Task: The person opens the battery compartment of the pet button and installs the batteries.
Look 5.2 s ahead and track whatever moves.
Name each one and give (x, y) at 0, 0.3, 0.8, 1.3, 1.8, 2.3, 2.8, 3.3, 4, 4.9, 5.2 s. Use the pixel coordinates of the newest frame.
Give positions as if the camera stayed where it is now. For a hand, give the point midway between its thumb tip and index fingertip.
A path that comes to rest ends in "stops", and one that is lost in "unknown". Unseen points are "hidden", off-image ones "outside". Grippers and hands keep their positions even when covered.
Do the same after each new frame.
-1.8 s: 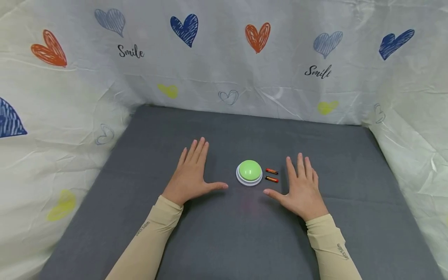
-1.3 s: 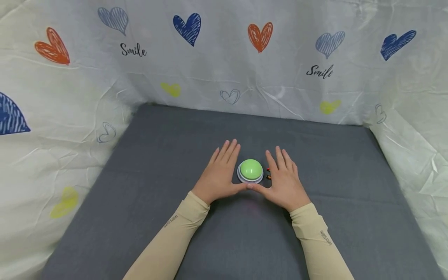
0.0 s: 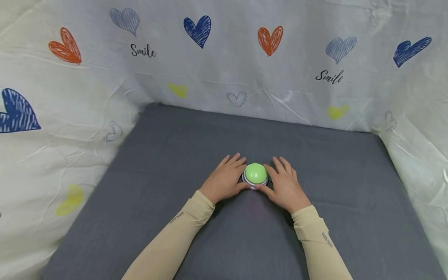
right hand: (246, 174) (247, 174) (248, 171) (249, 170) (249, 174) (249, 181) (243, 184) stops

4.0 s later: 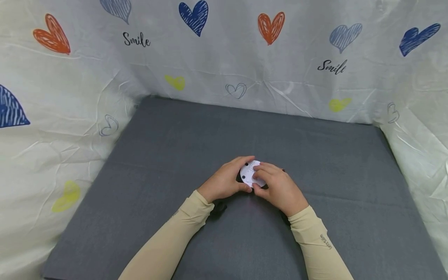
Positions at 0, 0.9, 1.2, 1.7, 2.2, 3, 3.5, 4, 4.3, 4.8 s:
white battery cover: hidden (250, 179) (250, 178) (251, 177) (295, 178) hidden hidden hidden (307, 184) (307, 184)
orange and black battery: (278, 167) (278, 167) (278, 167) (278, 167) (278, 167) (279, 169) (277, 166) (266, 168) (256, 175) (253, 176)
right hand: (241, 180) (241, 182) (241, 181) (242, 180) (280, 182) (266, 166) (264, 167) (252, 170) (244, 174) (242, 175)

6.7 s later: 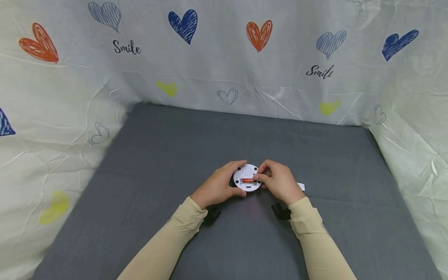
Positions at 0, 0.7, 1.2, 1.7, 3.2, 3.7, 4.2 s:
orange and black battery: hidden hidden hidden (268, 179) hidden (244, 181) (248, 183)
right hand: (242, 175) (243, 175) (244, 175) (254, 173) (227, 180) (229, 181) (230, 174)

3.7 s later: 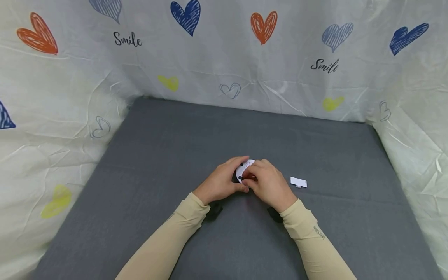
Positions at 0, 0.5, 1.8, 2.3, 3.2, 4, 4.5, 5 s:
green and white pet button: (244, 171) (247, 173) (248, 172) stops
white battery cover: (298, 182) (298, 182) (298, 182) (298, 182) (299, 181) (272, 177) (249, 182) (248, 179)
right hand: (231, 177) (232, 170) (236, 176) (239, 173) (283, 183) (259, 179) (239, 185) (239, 182)

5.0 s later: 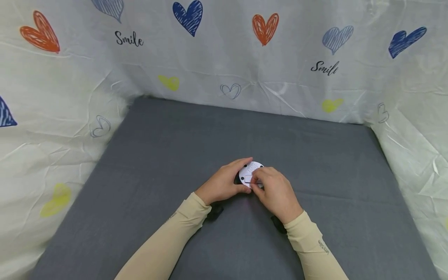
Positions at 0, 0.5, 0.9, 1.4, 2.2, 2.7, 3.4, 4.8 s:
right hand: (239, 182) (242, 177) (245, 173) (245, 176) (245, 177) (247, 176) (249, 175) (245, 168)

